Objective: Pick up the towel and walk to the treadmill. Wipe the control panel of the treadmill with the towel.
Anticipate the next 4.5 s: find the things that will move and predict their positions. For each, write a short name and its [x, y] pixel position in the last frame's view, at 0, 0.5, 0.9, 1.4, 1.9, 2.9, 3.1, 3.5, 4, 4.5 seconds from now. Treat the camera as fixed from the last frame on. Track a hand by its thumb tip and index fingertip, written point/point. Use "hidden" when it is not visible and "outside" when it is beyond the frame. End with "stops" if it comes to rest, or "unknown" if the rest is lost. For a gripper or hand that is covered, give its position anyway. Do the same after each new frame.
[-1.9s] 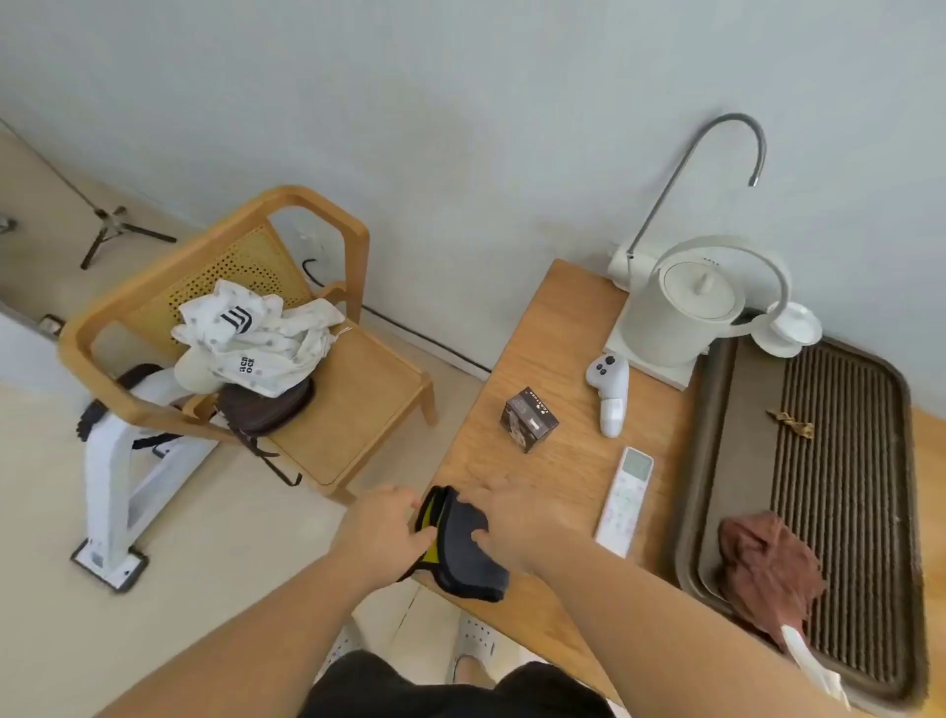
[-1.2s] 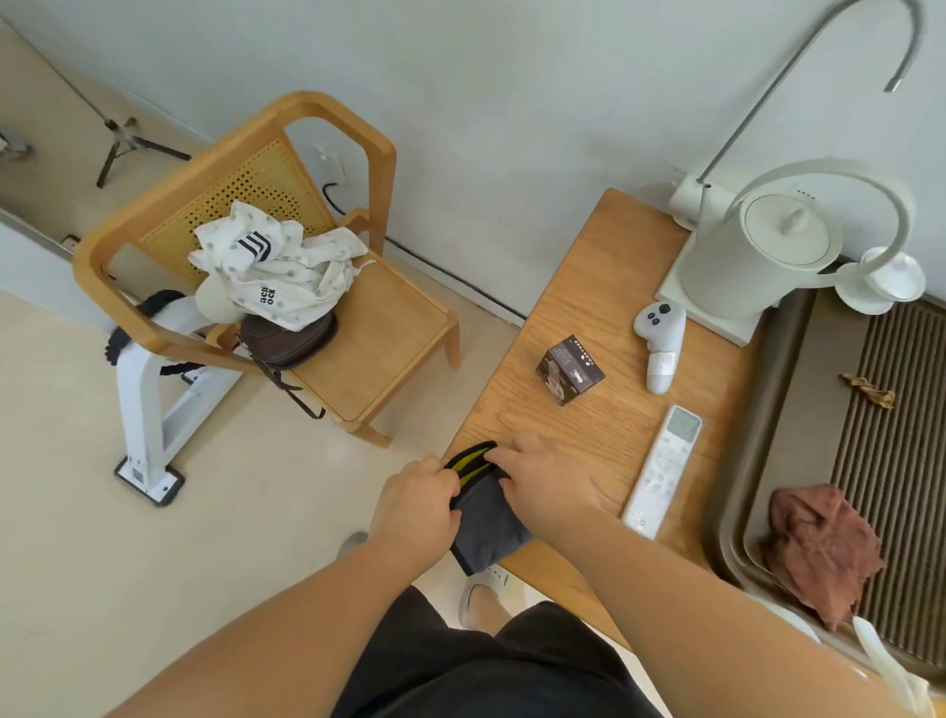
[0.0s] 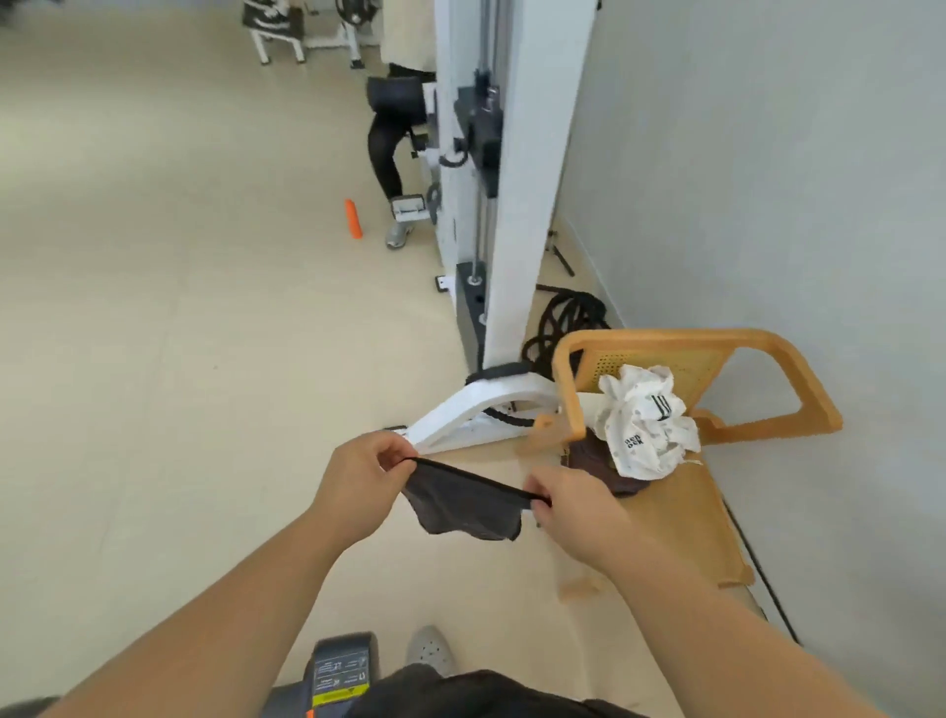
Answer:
dark gray and yellow towel: [467, 502] [137, 491] outside outside outside hidden hidden hidden hidden hidden
left hand: [404, 466]/[414, 465] [37, 516]/[46, 501] outside outside unknown
right hand: [540, 501]/[530, 502] [223, 422]/[219, 428] [14, 398]/[13, 409] outside outside unknown

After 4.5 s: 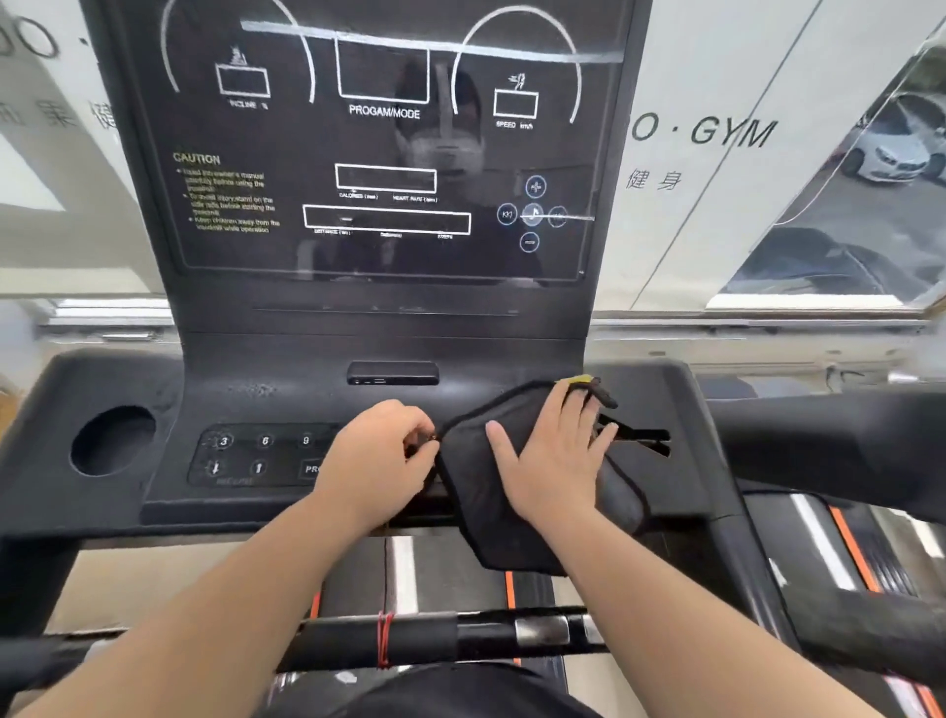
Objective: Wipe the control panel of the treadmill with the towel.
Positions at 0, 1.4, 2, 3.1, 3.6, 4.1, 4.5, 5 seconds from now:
dark gray and yellow towel: [535, 474] [503, 459] [498, 442] [542, 447] [528, 468] [498, 461] [563, 453] [540, 474]
left hand: [429, 446]/[427, 440] [335, 456]/[320, 430] [333, 453]/[316, 428] [333, 454]/[318, 429] [334, 454]/[318, 430] [331, 453]/[315, 431] [336, 459]/[311, 425] [337, 458]/[315, 426]
right hand: [495, 420]/[569, 380] [424, 466]/[459, 400] [418, 433]/[463, 359] [470, 436]/[528, 367] [459, 483]/[486, 407] [413, 472]/[443, 398] [503, 417]/[545, 368] [472, 476]/[501, 412]

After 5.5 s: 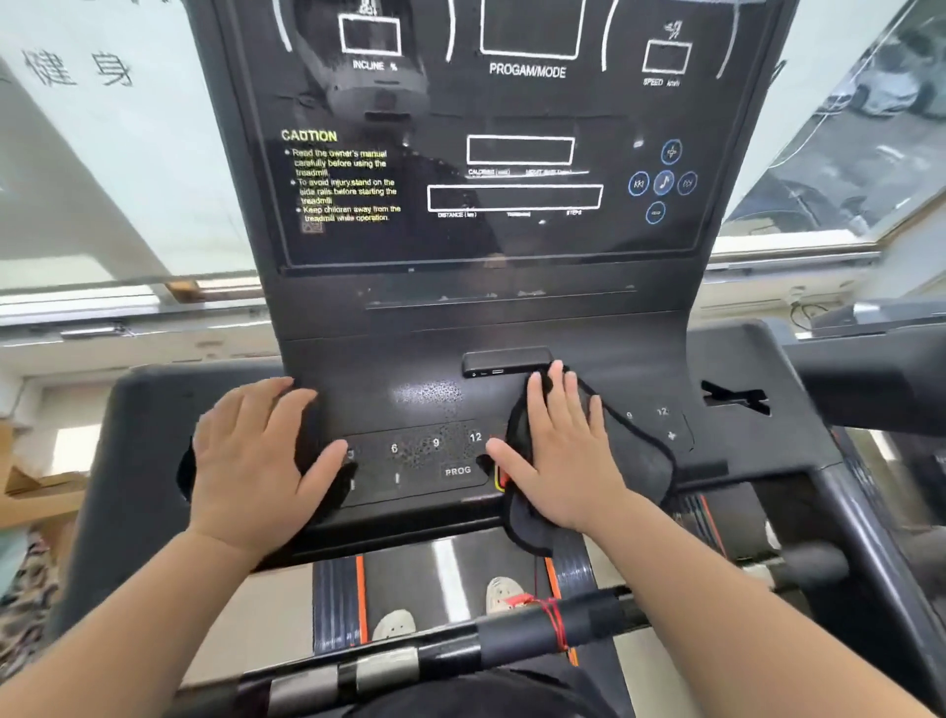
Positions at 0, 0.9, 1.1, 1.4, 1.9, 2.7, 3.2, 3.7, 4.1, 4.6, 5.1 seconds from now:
dark gray and yellow towel: [582, 459] [474, 481] [504, 478] [424, 481] [428, 463] [401, 465] [416, 456] [390, 450] [394, 471] [370, 453] [400, 447]
left hand: [334, 443]/[304, 406] [306, 458]/[275, 414] [301, 468]/[269, 413] [264, 459]/[250, 412] [259, 456]/[250, 415] [261, 457]/[253, 419] [262, 458]/[252, 417] [244, 439]/[253, 412] [241, 432]/[243, 400] stops
right hand: [498, 440]/[536, 373] [372, 500]/[395, 419] [392, 450]/[448, 384] [286, 501]/[324, 413] [306, 459]/[352, 380] [274, 534]/[280, 444] [292, 484]/[293, 404] [309, 424]/[392, 361] [330, 519]/[314, 445] [280, 480]/[292, 405] [309, 492]/[342, 391]

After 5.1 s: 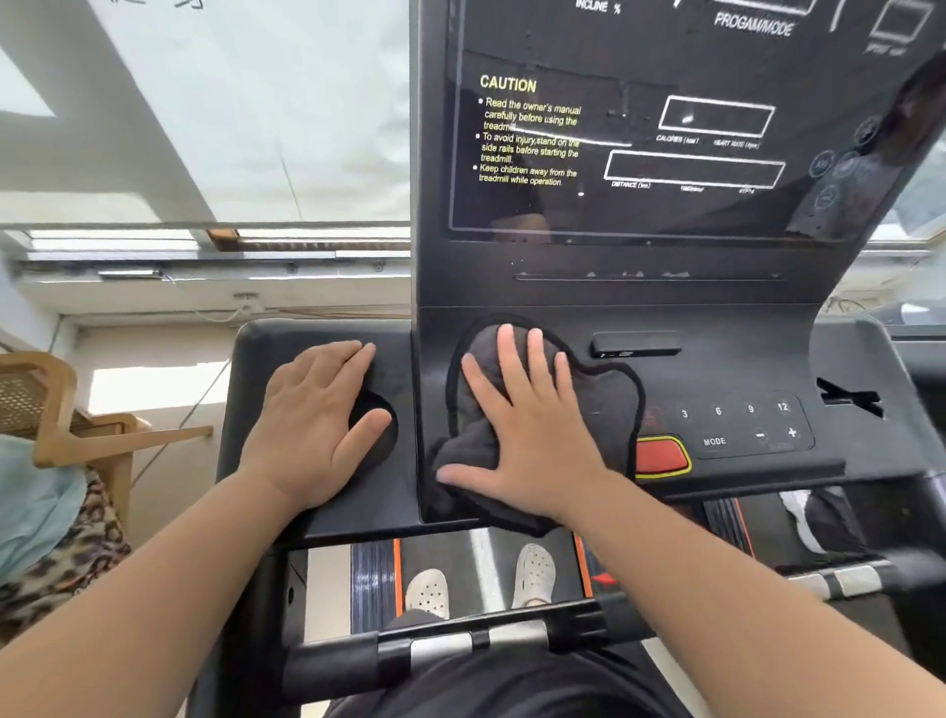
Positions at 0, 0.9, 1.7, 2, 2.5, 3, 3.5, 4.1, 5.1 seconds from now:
dark gray and yellow towel: [534, 423] [499, 479] [536, 447] [535, 433] [594, 453] [505, 418] [476, 365] [573, 264] [590, 78]
left hand: [383, 401]/[367, 357] [383, 401]/[367, 359] [382, 398]/[364, 356] [373, 395]/[361, 355] [379, 404]/[365, 360] [434, 326]/[413, 265] [427, 251]/[379, 194] [422, 172]/[409, 142] [347, 72]/[418, 98]
right hand: [445, 462]/[468, 362] [419, 523]/[412, 438] [470, 459]/[482, 378] [450, 430]/[502, 342] [524, 455]/[561, 374] [434, 422]/[448, 325] [431, 364]/[467, 256] [507, 220]/[620, 138] [522, 24]/outside

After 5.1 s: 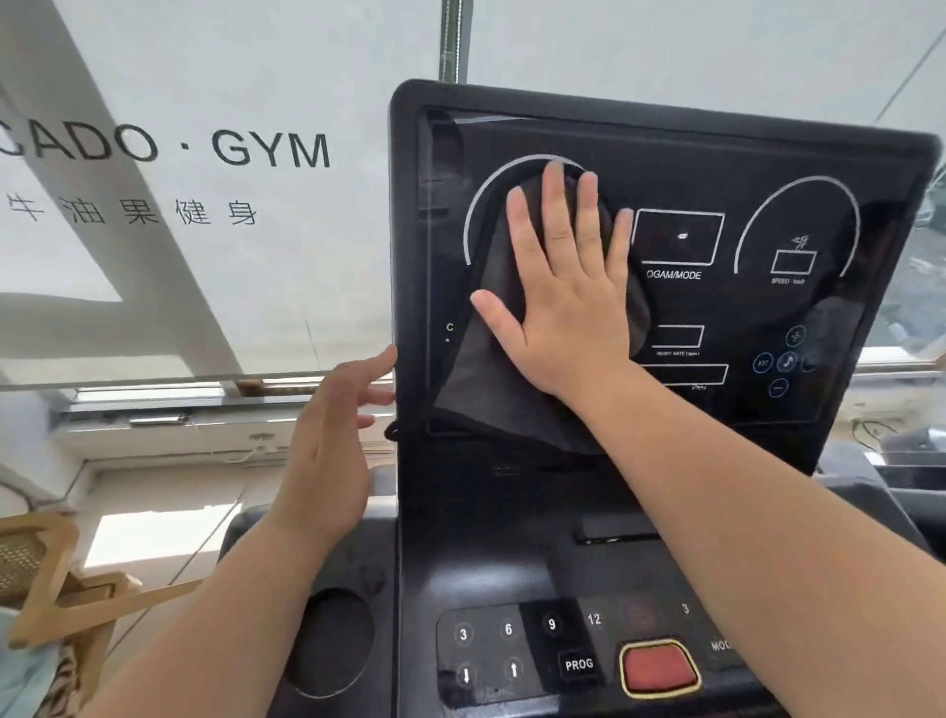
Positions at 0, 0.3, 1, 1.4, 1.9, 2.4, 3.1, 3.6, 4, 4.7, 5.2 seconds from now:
dark gray and yellow towel: [540, 318] [518, 394] [518, 263] [582, 385] [496, 281] [640, 263] [660, 271] [539, 304] [571, 257] [705, 301] [643, 386]
left hand: [325, 363]/[396, 343] [320, 344]/[387, 315] [338, 309]/[402, 276] [334, 289]/[402, 275] [338, 291]/[402, 271] [352, 297]/[400, 270] [334, 310]/[401, 277] [324, 295]/[406, 274] [372, 314]/[399, 282] [551, 417]/[472, 343] [583, 482]/[520, 428]
right hand: [480, 286]/[522, 193] [453, 414]/[439, 333] [424, 279]/[465, 140] [505, 397]/[529, 297] [413, 277]/[431, 165] [570, 213]/[661, 120] [605, 206]/[699, 124] [472, 314]/[451, 222] [500, 204]/[594, 116] [655, 254]/[721, 159] [562, 412]/[559, 332]

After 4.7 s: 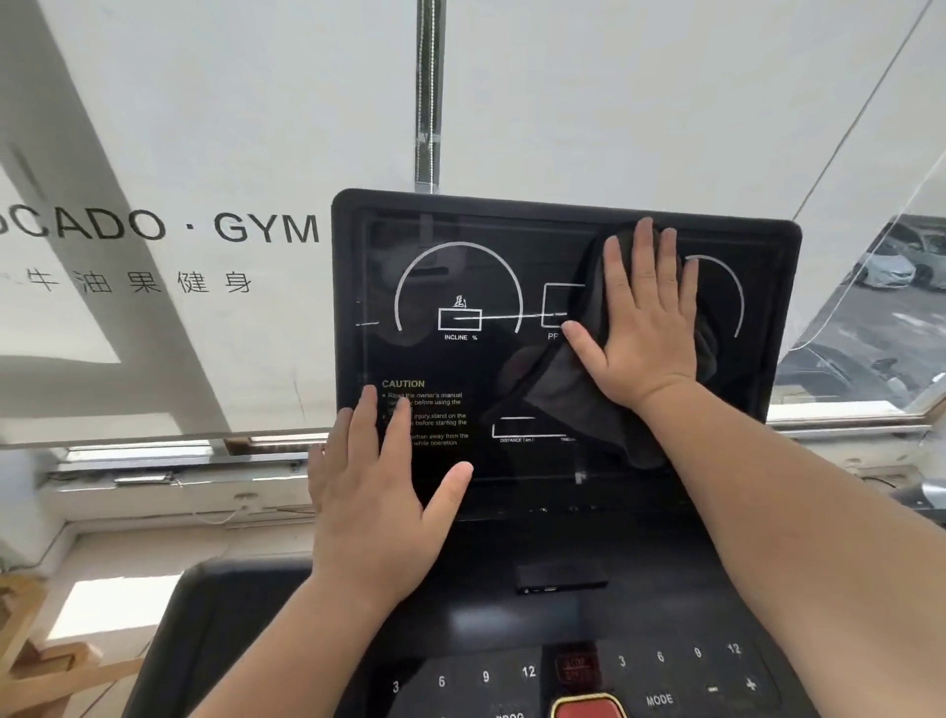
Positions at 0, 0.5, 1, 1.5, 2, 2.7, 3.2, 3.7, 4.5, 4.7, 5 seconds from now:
dark gray and yellow towel: [615, 358] [570, 436] [658, 475] [666, 562] [606, 576] [558, 580] [625, 578] [628, 537] [657, 456] [697, 347] [584, 366]
left hand: [460, 462]/[404, 397] [509, 526]/[456, 476] [520, 586]/[459, 527] [504, 596]/[449, 526] [481, 608]/[450, 526] [430, 600]/[442, 525] [443, 613]/[444, 534] [515, 548]/[495, 483] [506, 492]/[478, 427] [503, 493]/[477, 424] [490, 484]/[471, 419]
right hand: [569, 319]/[616, 241] [497, 461]/[489, 387] [577, 486]/[590, 413] [635, 571]/[634, 503] [508, 597]/[517, 517] [445, 591]/[459, 516] [609, 551]/[649, 498] [607, 487]/[669, 449] [586, 459]/[587, 386] [643, 306]/[698, 240] [513, 352]/[526, 271]

